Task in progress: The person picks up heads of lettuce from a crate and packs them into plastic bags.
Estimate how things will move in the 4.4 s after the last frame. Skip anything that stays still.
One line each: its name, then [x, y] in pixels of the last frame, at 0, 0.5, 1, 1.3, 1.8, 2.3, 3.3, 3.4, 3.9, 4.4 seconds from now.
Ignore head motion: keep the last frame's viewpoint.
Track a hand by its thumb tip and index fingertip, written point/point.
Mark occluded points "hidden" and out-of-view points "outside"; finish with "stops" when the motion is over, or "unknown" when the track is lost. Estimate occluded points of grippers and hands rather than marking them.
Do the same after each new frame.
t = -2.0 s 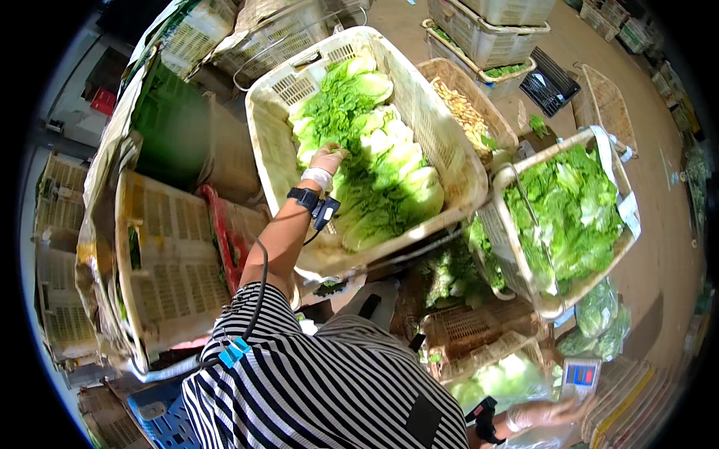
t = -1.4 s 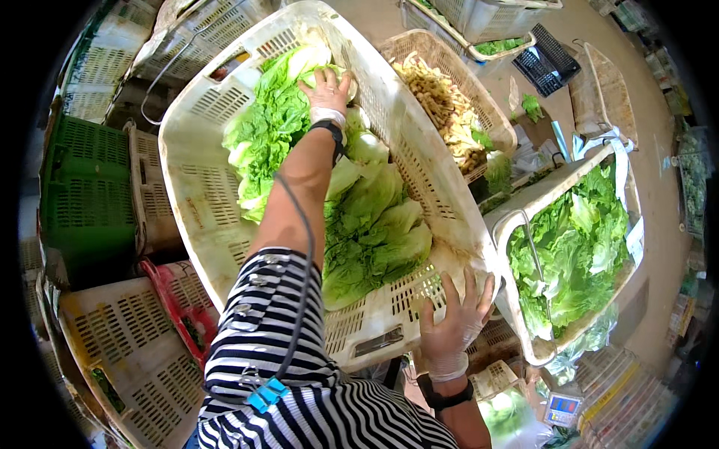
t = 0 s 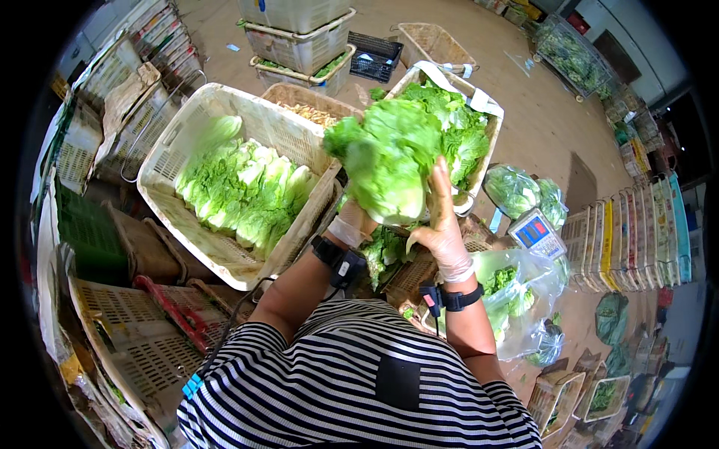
head of lettuce: [388, 159] [348, 151] [334, 132] [325, 111] [412, 132] [380, 146] [439, 193] [443, 207] [423, 199] [406, 191]
lettuce leaf: hidden hidden [435, 150] [480, 145] hidden hidden hidden hidden hidden hidden
left hand: [365, 176]/[384, 160] [327, 176]/[356, 162] [317, 156]/[343, 135] [304, 134]/[349, 114] [372, 172]/[351, 150] [357, 159]/[377, 152] [400, 177]/[396, 157] [406, 181]/[418, 170] [382, 187]/[401, 181] [380, 223]/[387, 198]
right hand: [409, 224]/[441, 164] [403, 203]/[406, 193] [407, 183]/[418, 168] [441, 158]/[455, 147] [426, 178]/[439, 162] [429, 188]/[429, 182] [475, 223]/[469, 211] [481, 230]/[480, 217] [495, 217]/[493, 217] [487, 226]/[450, 207]

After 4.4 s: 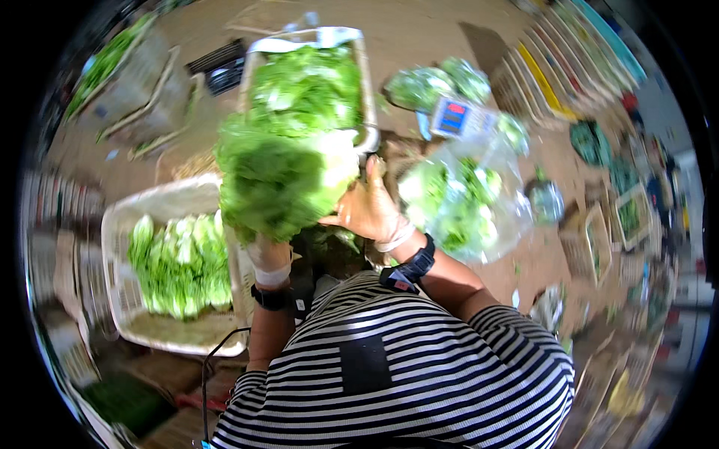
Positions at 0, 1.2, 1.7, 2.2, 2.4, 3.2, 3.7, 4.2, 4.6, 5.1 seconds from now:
head of lettuce: [286, 180] [494, 208] [468, 194] [468, 194] [468, 194] hidden hidden hidden hidden hidden
head of lettuce: [140, 239] [140, 239] [140, 239] [140, 239] [140, 239] [142, 234] [141, 239] [187, 212] [477, 191] [503, 194]
clear plastic bag: [463, 202] [492, 212] [471, 208] [469, 211] [467, 211] [444, 198] stops
left hand: [280, 227]/[274, 199] [420, 204]/[424, 197] [426, 215]/[425, 192] [420, 211]/[420, 185] [441, 199]/[451, 189] [160, 234]/[138, 240] [141, 243]/[126, 245] [178, 228]/[185, 214] [361, 197]/[362, 165] [470, 234]/[470, 217]
right hand: [383, 155]/[338, 161] [521, 207]/[510, 204] [520, 201]/[521, 203] [507, 206]/[511, 198] [471, 206]/[487, 198] [227, 232]/[218, 210] [226, 236]/[222, 222] [218, 233]/[212, 157] [475, 219]/[484, 197] [513, 207]/[524, 183]

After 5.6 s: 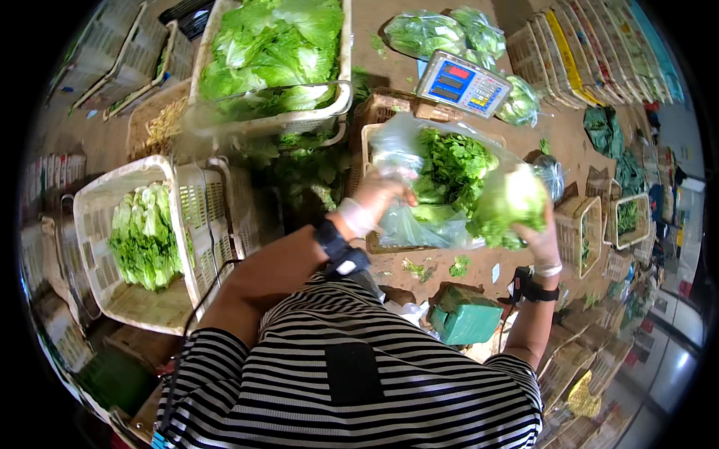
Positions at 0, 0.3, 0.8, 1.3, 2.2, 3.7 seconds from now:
head of lettuce: [509, 205] [467, 188] [450, 172] hidden hidden hidden
head of lettuce: hidden hidden [124, 284] [144, 260] [94, 238] [448, 307]
clear plastic bag: [436, 182] [461, 185] [468, 174] stops
left hand: [407, 190]/[415, 165] [430, 204]/[449, 178] [201, 191]/[200, 175] [159, 263]/[143, 267] [129, 224]/[138, 199] [445, 224]/[440, 181]
right hand: [514, 224]/[529, 188] [434, 179]/[434, 155] [482, 134]/[485, 126] [332, 90]/[348, 64] [185, 212]/[161, 168] [461, 225]/[458, 182]

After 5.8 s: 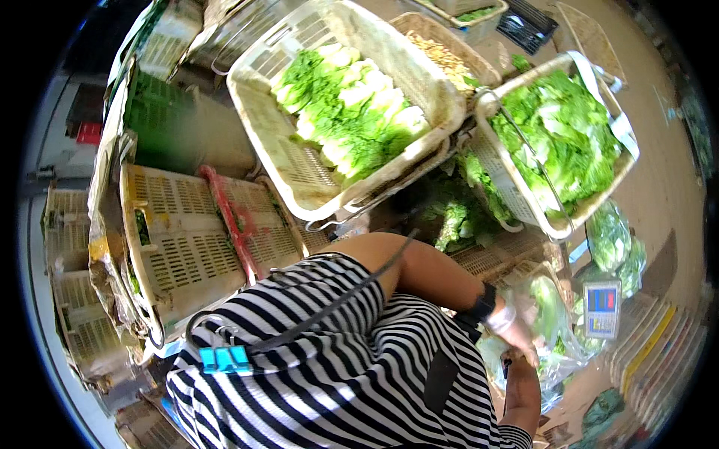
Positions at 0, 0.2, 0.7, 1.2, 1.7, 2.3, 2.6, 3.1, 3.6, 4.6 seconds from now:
head of lettuce: [320, 118] [320, 118] [324, 124] [318, 113] [511, 162] [581, 330] [535, 432] [510, 340] [502, 332] [538, 384]
left hand: [529, 368]/[538, 354] [520, 332]/[537, 313] [316, 144]/[301, 116] [307, 108]/[320, 110] [494, 181]/[496, 180] [570, 163]/[563, 154] [532, 293]/[541, 286] [527, 353]/[528, 353] [528, 353]/[526, 353] [385, 105]/[391, 106]
right hand: [531, 316]/[538, 308] [548, 308]/[556, 302] [571, 338]/[576, 338] [597, 302]/[607, 296] [509, 208]/[530, 190] [552, 367]/[561, 327] [503, 448]/[530, 418] [486, 352]/[488, 352] [486, 343]/[501, 323] [528, 325]/[542, 318]

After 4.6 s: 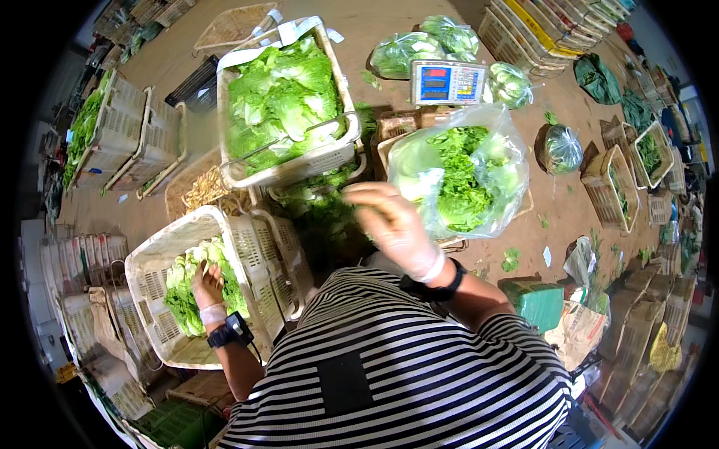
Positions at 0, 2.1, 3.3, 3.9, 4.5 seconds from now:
head of lettuce: hidden [262, 286] [177, 217] [185, 203] [182, 210]
left hand: [199, 267]/[206, 259] [257, 294]/[266, 304] [180, 251]/[191, 210] [192, 235]/[196, 203] [191, 235]/[201, 204]
right hand: [360, 216]/[352, 200] [244, 261]/[237, 255] [212, 240]/[206, 221] [244, 183]/[244, 185] [224, 232]/[221, 217]

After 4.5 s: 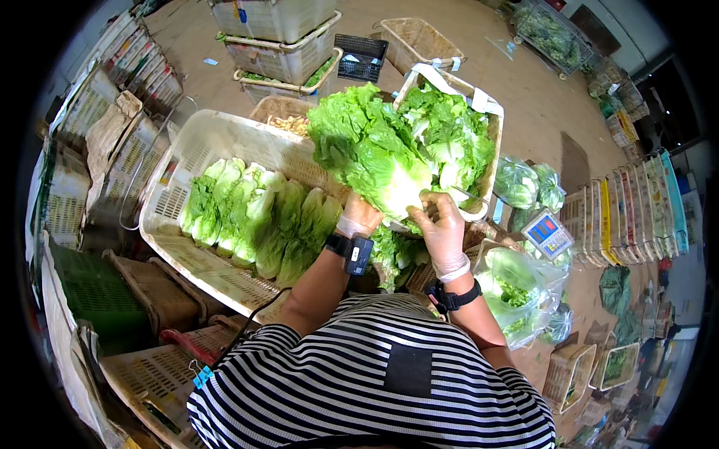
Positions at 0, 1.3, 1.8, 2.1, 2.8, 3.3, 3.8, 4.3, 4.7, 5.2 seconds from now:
head of lettuce: [368, 152] [487, 253] [459, 285] [530, 313] [491, 318] [531, 303] [541, 308] [538, 316] [538, 316] hidden
clear plastic bag: [519, 292] [519, 292] [519, 292] [519, 292] [532, 301] [565, 323] [569, 322] [567, 324] [555, 321] [533, 301]
left hand: [358, 179]/[381, 164] [452, 233]/[469, 226] [438, 289]/[446, 267] [478, 334]/[494, 294] [462, 341]/[462, 317] [528, 293]/[525, 277] [540, 320]/[548, 310] [530, 297]/[543, 292] [502, 313]/[499, 311] [251, 239]/[254, 244]
right hand: [410, 212]/[423, 202] [518, 289]/[522, 281] [543, 252]/[540, 234] [560, 306]/[551, 296] [560, 320]/[554, 318] [601, 342]/[593, 317] [598, 342]/[589, 321] [583, 347]/[571, 331] [590, 338]/[595, 329] [446, 281]/[442, 267]

